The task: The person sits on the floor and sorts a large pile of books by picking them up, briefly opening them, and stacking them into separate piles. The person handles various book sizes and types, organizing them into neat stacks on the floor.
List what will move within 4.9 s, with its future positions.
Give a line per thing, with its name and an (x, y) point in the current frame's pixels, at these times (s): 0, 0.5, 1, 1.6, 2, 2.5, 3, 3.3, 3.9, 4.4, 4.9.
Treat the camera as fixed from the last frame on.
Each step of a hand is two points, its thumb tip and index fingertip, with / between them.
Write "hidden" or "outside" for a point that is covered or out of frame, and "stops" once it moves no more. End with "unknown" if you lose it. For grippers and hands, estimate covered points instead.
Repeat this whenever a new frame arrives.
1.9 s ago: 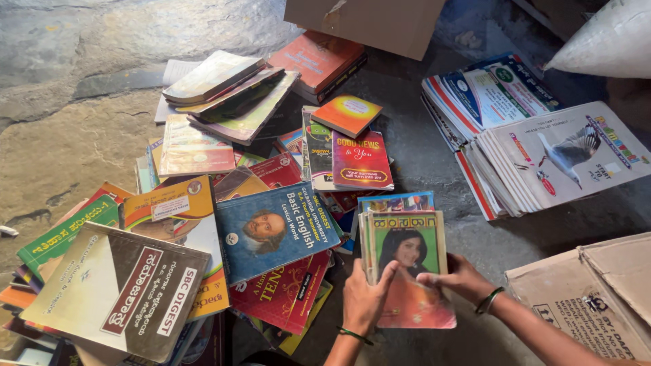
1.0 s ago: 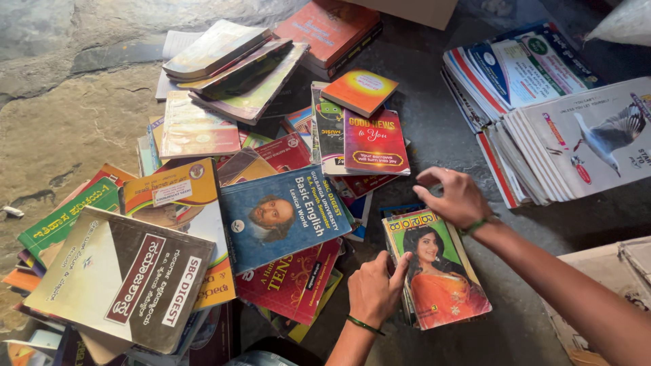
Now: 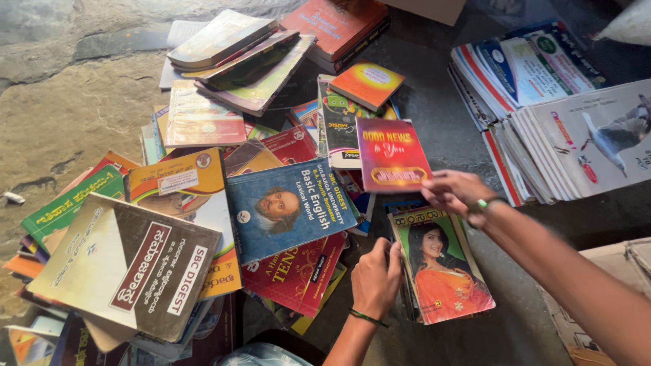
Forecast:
red Good News to You booklet: (393, 156) (416, 231) (416, 230) (422, 232) (427, 238) (430, 242) (414, 260) stops
left hand: (396, 244)/(390, 253) (383, 235)/(384, 238) (389, 239)/(361, 213) (393, 242)/(380, 233) (402, 255)/(373, 222) (403, 255)/(368, 208) (371, 225)/(371, 204) stops
right hand: (427, 182)/(426, 178) (475, 249)/(477, 251) (477, 246)/(479, 237) (434, 273)/(458, 237) (431, 269)/(468, 227) (443, 270)/(480, 235) (430, 315)/(420, 282) (430, 311)/(405, 289) (430, 314)/(404, 288) (432, 313)/(405, 287) (432, 315)/(409, 288)

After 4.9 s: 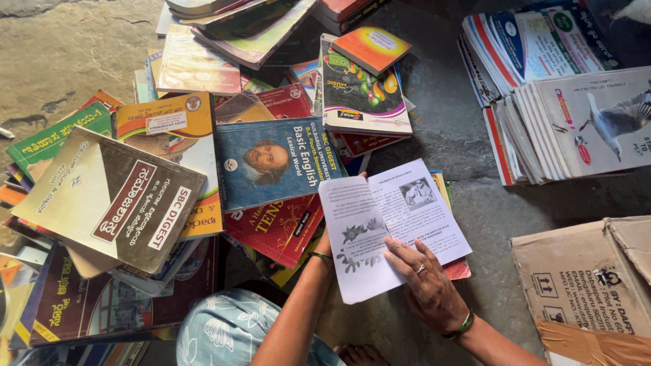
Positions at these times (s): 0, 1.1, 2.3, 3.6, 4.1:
red Good News to You booklet: (394, 229) (424, 226) stops
small orange and yellow book: (371, 49) (371, 49) (371, 49) (369, 33) (400, 46)
black notebook with colorful music cartoon: (364, 88) (364, 88) (364, 88) (406, 35) (406, 95)
left hand: (355, 194)/(364, 176) (395, 214)/(370, 179) (394, 213)/(380, 182) (389, 202)/(390, 195) (391, 204)/(392, 198)
right hand: (409, 282)/(390, 254) (444, 260)/(470, 248) (432, 195)/(444, 162) (480, 46)/(476, 50) (450, 130)/(471, 114)

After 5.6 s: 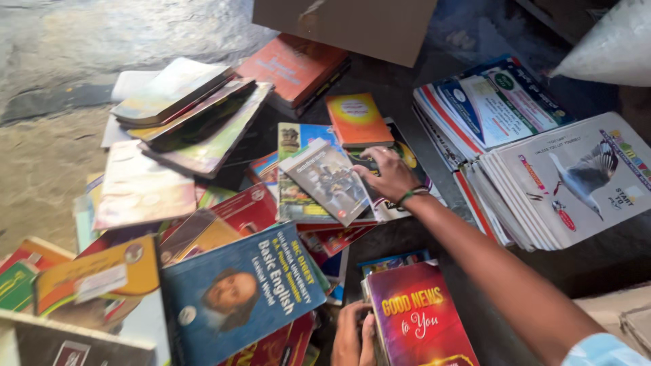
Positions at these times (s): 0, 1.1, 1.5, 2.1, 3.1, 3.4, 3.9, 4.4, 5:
small orange and yellow book: (359, 119) (360, 111) (362, 109) (350, 133) (315, 279) (320, 313) (433, 301) (476, 347) (454, 271)
black notebook with colorful music cartoon: (399, 168) (409, 189) (402, 184) stops
gray book with illustration of people: (328, 181) (328, 181) (328, 181) (328, 181) (328, 196) (318, 268) (439, 283) (495, 362) (461, 323)
left hand: (369, 318)/(368, 307) (364, 317)/(365, 311) (366, 319)/(367, 316) (361, 308)/(367, 301) (309, 296)/(328, 272) (332, 293)/(338, 274) (425, 356)/(420, 327) outside/(415, 319) outside/(426, 331)
right hand: (357, 172)/(366, 159) (368, 140)/(374, 123) (361, 144)/(378, 129) (363, 158)/(368, 148) (360, 233)/(355, 219) (357, 343)/(344, 318) (440, 321)/(434, 271) (476, 350)/(455, 309) (477, 311)/(466, 296)

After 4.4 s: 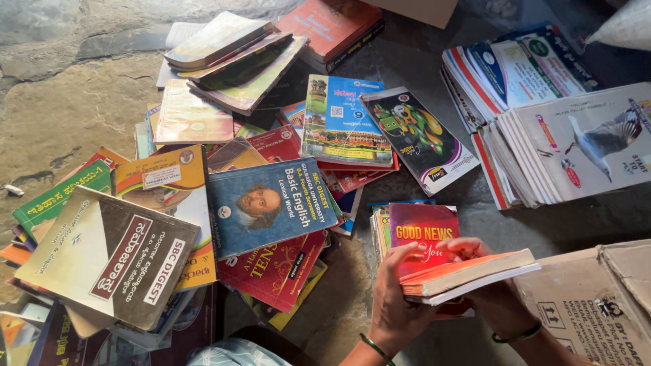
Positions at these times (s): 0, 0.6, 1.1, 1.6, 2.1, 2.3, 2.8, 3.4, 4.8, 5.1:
small orange and yellow book: (463, 271) (456, 216) (424, 231) (398, 244) (398, 243) (399, 250) (392, 255) (389, 249) hidden hidden
black notebook with colorful music cartoon: (418, 138) (418, 138) (418, 138) (418, 138) (418, 138) (418, 138) (418, 138) (418, 138) (417, 124) (419, 131)
gray book with illustration of people: (478, 286) (455, 262) (434, 255) (429, 247) (425, 246) (429, 252) (421, 260) (418, 261) stops
left hand: (443, 293)/(411, 241) (442, 287)/(421, 261) (392, 258)/(384, 238) (387, 264)/(388, 246) (388, 261)/(386, 263) (391, 261)/(390, 270) (394, 261)/(383, 258) (412, 251)/(381, 220) (401, 255)/(381, 228) (399, 252)/(381, 229)
right hand: (463, 279)/(452, 250) (474, 258)/(467, 249) (457, 235)/(464, 234) (457, 227)/(464, 229) (456, 243)/(468, 229) (464, 251)/(471, 229) (461, 257)/(465, 236) (443, 242)/(439, 240) (448, 173)/(445, 159) (449, 188)/(454, 159)

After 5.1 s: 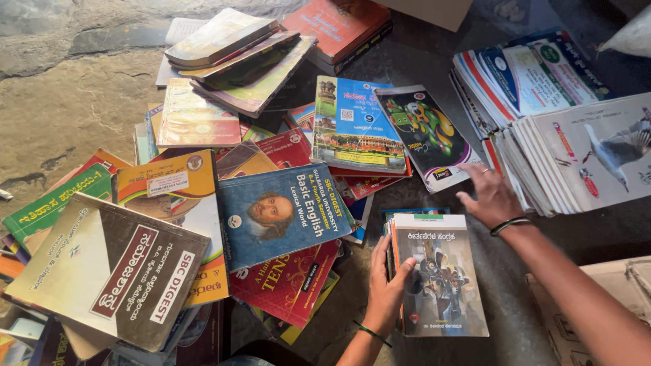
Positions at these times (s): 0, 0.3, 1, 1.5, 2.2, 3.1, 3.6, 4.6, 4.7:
black notebook with colorful music cartoon: (428, 136) (427, 127) (471, 155) (485, 184) (425, 234) (567, 123) (605, 145) stops
left hand: (410, 260)/(391, 236) (407, 262)/(391, 236) (365, 241)/(382, 232) (364, 237)/(386, 230) (341, 234)/(370, 224) (363, 236)/(383, 224) (370, 233)/(394, 228) (372, 237)/(395, 239) (374, 238)/(398, 239)
right hand: (458, 194)/(463, 165) (450, 179)/(448, 159) (588, 165)/(581, 165) (619, 194)/(600, 203) (477, 244)/(477, 213) (588, 152)/(570, 130) (621, 181)/(624, 173) (405, 153)/(405, 153) (403, 149)/(399, 156)

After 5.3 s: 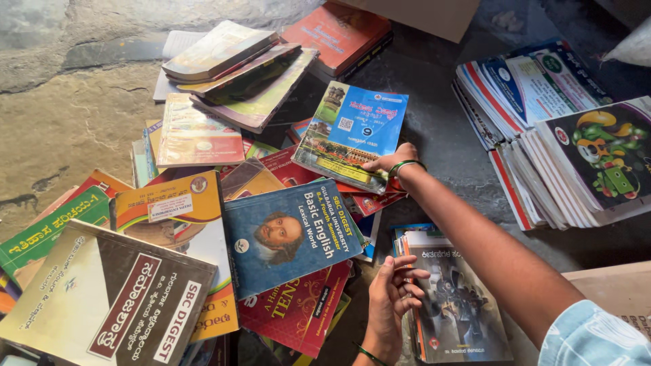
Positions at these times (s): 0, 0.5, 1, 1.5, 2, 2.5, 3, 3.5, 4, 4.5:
blue textbook with a building picture: (354, 135) (349, 132) (481, 86) (609, 114) (551, 80) (558, 81) stops
orange-edged notebook with landscape cover: (361, 186) (361, 186) (361, 186) (361, 186) (361, 186) (361, 186) (373, 143) (446, 108) (553, 137) (635, 160)
left hand: (386, 259)/(412, 260) (376, 260)/(404, 260) (364, 262)/(390, 261) (355, 262)/(382, 262) (353, 269)/(382, 268) (356, 270)/(384, 270) (360, 267)/(389, 268) (367, 261)/(397, 261) (369, 253)/(400, 252) (370, 253)/(399, 254)
right hand: (365, 166)/(386, 161) (374, 154)/(373, 153) (504, 107)/(497, 99) (597, 146)/(603, 132) (569, 82)/(553, 72) (523, 109)/(546, 102) (396, 164)/(403, 171) (475, 119)/(479, 98) unknown

